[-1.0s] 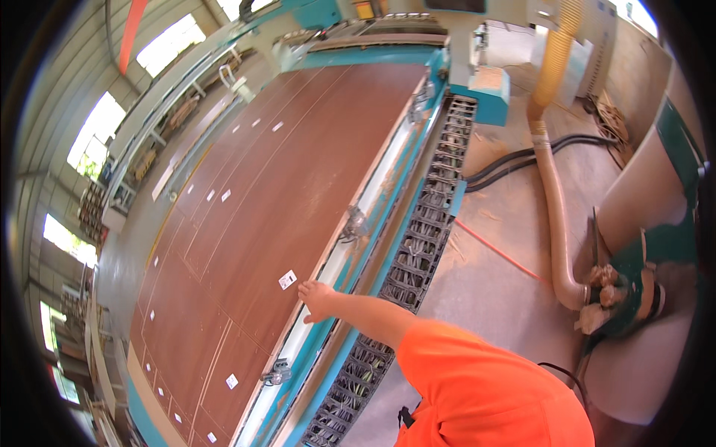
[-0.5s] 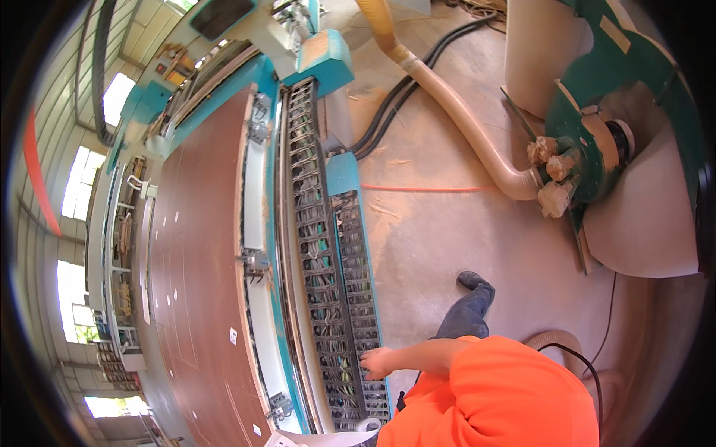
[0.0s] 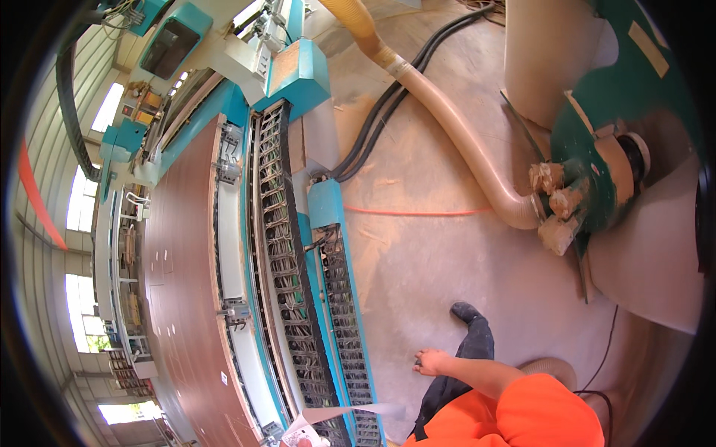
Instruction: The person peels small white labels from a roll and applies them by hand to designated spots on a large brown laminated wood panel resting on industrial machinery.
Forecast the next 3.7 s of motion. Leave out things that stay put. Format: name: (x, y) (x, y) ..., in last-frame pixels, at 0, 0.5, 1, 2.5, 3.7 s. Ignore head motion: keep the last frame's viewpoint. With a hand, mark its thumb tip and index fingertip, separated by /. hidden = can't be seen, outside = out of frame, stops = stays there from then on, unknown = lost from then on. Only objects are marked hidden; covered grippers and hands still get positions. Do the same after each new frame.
strip of white printed labels: (313, 425) (307, 428) outside hidden hidden
left hand: (305, 443)/(292, 430) outside/(295, 439) outside unknown
right hand: (412, 370)/(416, 359) (353, 399)/(347, 398) outside unknown

